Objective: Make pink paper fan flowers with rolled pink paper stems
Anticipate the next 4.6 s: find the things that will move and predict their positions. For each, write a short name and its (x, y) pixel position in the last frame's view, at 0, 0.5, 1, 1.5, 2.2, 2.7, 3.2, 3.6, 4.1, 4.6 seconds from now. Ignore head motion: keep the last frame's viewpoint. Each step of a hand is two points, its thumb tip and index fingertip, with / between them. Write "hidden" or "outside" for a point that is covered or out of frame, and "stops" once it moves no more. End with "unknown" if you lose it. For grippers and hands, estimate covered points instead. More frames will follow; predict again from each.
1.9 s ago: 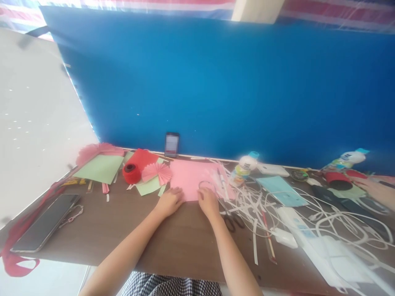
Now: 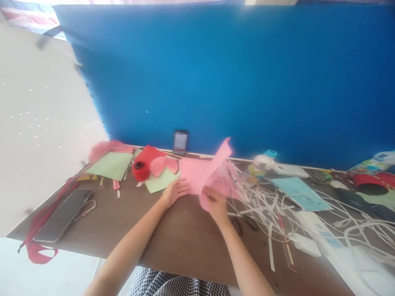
pink paper sheet: (215, 172) (177, 186) (191, 182) (196, 182) (196, 183) (196, 183) (196, 185) (196, 184) (197, 185) (198, 190)
right hand: (204, 193)/(200, 189) (204, 199)/(202, 196) (211, 186)/(210, 191) (218, 185)/(217, 185) (220, 184)/(217, 186) (220, 184)/(217, 186) (220, 184)/(217, 188) (220, 184)/(218, 189) (220, 184)/(218, 186) (219, 183)/(218, 183)

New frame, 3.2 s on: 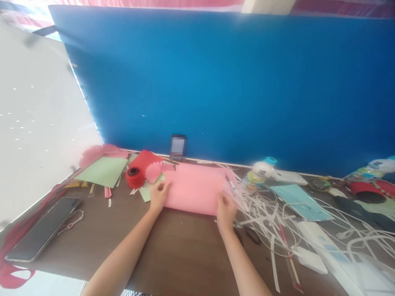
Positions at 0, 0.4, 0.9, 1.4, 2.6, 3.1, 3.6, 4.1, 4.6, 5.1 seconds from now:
pink paper sheet: (193, 192) (193, 192) (195, 193) (195, 199) (197, 203) (196, 204) stops

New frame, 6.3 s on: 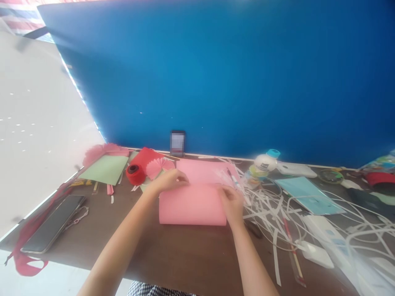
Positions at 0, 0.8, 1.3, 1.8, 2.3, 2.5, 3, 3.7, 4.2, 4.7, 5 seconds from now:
pink paper sheet: (193, 204) (192, 203) (192, 203) (184, 183) (196, 187) (195, 187) (196, 186) (194, 183) (191, 182) (190, 180) (191, 178)
left hand: (187, 184)/(188, 185) (187, 182)/(189, 185) (186, 183)/(188, 186) (172, 172)/(173, 173) (178, 180)/(179, 182) (178, 181)/(179, 183) (178, 182)/(179, 183) (175, 181)/(177, 182) (172, 180)/(174, 181) stops
right hand: (218, 188)/(217, 187) (219, 188)/(219, 188) (219, 187)/(218, 188) (221, 185)/(224, 180) (209, 188)/(210, 184) (210, 188)/(211, 185) (211, 186)/(211, 187) (209, 187)/(208, 190) stops

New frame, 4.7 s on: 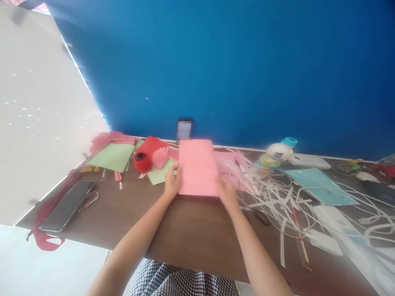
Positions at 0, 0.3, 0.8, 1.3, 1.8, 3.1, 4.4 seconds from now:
pink paper sheet: (198, 169) (200, 167) (207, 162) (206, 161) (204, 159) (214, 172) (218, 182)
left hand: (181, 168)/(181, 169) (182, 168)/(182, 168) (189, 174)/(189, 178) (188, 173)/(189, 178) (184, 172)/(186, 171) (190, 175)/(190, 175) (192, 179)/(194, 181)
right hand: (216, 178)/(214, 183) (219, 177)/(215, 181) (225, 175)/(221, 178) (224, 175)/(222, 177) (221, 177)/(217, 179) (232, 174)/(229, 175) (245, 175)/(244, 174)

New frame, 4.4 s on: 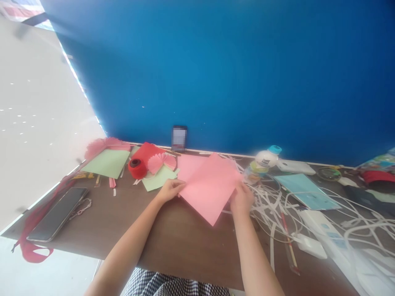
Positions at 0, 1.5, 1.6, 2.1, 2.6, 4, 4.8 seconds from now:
pink paper sheet: (210, 187) (198, 206) (198, 207) (199, 208) (199, 210) (196, 213) (199, 213)
left hand: (185, 185)/(188, 187) (183, 179)/(186, 180) (183, 180)/(186, 181) (186, 181)/(186, 184) (183, 177)/(185, 179) (182, 178)/(183, 185) (183, 178)/(185, 180)
right hand: (236, 181)/(235, 179) (219, 181)/(218, 180) (219, 181)/(219, 179) (222, 181)/(221, 180) (220, 182)/(217, 181) stops

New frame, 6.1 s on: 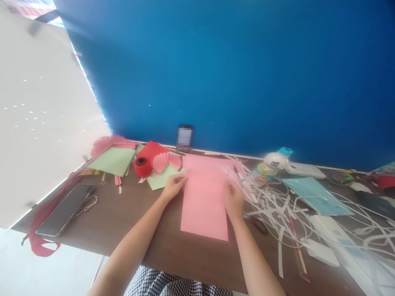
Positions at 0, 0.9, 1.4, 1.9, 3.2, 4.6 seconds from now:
pink paper sheet: (205, 202) (205, 198) (204, 192) (206, 190) (200, 176) (200, 200)
right hand: (226, 182)/(223, 183) (226, 183)/(223, 184) (224, 183)/(220, 183) (225, 183)/(222, 184) (222, 184)/(219, 184) (219, 185)/(218, 189)

